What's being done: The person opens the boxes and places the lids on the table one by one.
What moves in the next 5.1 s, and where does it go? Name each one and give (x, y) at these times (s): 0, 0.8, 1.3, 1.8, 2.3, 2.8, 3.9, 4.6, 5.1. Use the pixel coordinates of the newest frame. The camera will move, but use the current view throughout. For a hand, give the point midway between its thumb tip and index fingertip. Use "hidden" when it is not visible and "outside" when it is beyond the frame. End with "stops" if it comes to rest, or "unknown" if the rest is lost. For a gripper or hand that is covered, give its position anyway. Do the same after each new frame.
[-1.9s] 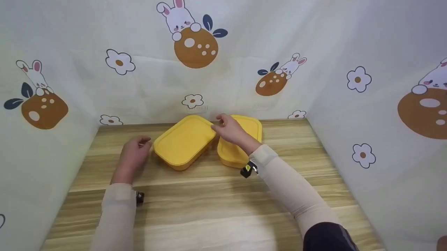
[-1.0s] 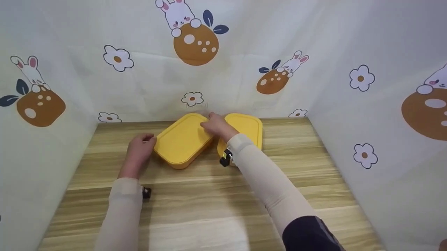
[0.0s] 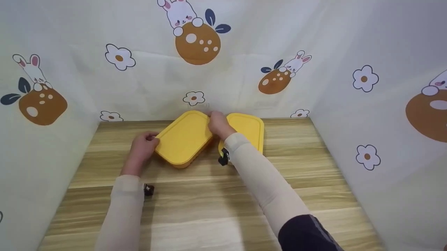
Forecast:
yellow rectangular plastic box: (184, 146) (185, 147) (189, 151) (192, 163) (193, 172) stops
yellow plastic box lid: (184, 137) (185, 138) (189, 145) (192, 156) (193, 167) (195, 170) stops
left hand: (156, 139) (158, 141) (161, 153) (166, 169) (168, 183) (170, 186) (171, 186) (166, 157) (168, 147)
right hand: (207, 121) (206, 120) (205, 122) (201, 129) (198, 137) (198, 140) (198, 141) (202, 169) (206, 181)

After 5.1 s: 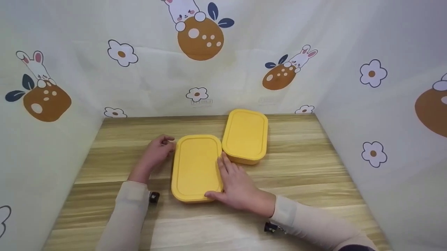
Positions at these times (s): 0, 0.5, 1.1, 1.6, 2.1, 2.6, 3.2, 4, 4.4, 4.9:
left hand: (172, 143) (175, 143) (176, 144) (178, 142) (183, 141) (185, 142) (185, 140) (186, 141) stops

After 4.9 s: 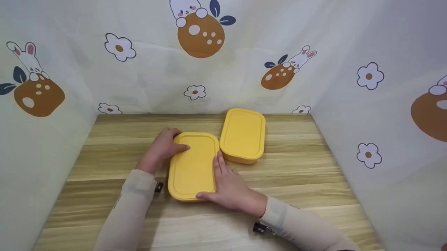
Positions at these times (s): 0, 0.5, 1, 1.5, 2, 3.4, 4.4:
yellow plastic box lid: (193, 165) (194, 165) (194, 164) (194, 164) (194, 164) (194, 164) (184, 157)
left hand: (182, 142) (179, 142) (176, 143) (175, 143) (176, 144) (175, 143) (161, 137)

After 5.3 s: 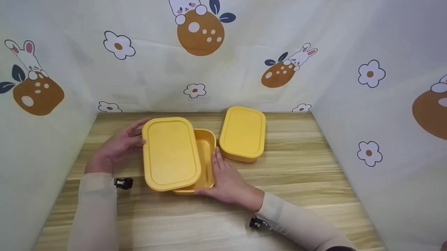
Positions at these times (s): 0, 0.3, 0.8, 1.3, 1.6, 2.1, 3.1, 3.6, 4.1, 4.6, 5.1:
yellow plastic box lid: (171, 153) (167, 152) (160, 147) (151, 140) (144, 137) (136, 133) (126, 132) (118, 131) stops
left hand: (146, 132) (142, 131) (135, 126) (123, 120) (116, 116) (107, 113) (101, 109) (100, 106) (100, 107) (102, 106) (105, 105)

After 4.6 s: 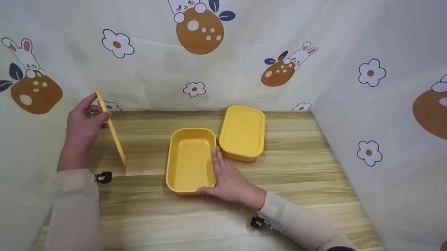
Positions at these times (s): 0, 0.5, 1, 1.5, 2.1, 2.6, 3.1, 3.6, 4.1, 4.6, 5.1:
yellow plastic box lid: (112, 129) (114, 129) (116, 129) (118, 130) (124, 130) (130, 131) (133, 128) (130, 132) stops
left hand: (101, 105) (104, 104) (110, 101) (118, 102) (128, 105) (136, 107) (146, 110) (150, 115) (153, 117) (156, 118) (156, 121)

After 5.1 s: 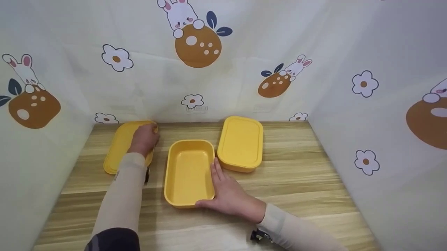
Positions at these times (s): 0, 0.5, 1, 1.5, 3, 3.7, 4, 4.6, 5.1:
left hand: (154, 133) (153, 134) (153, 133) (153, 133) (171, 146) (172, 147) (171, 147) (172, 147) (170, 143)

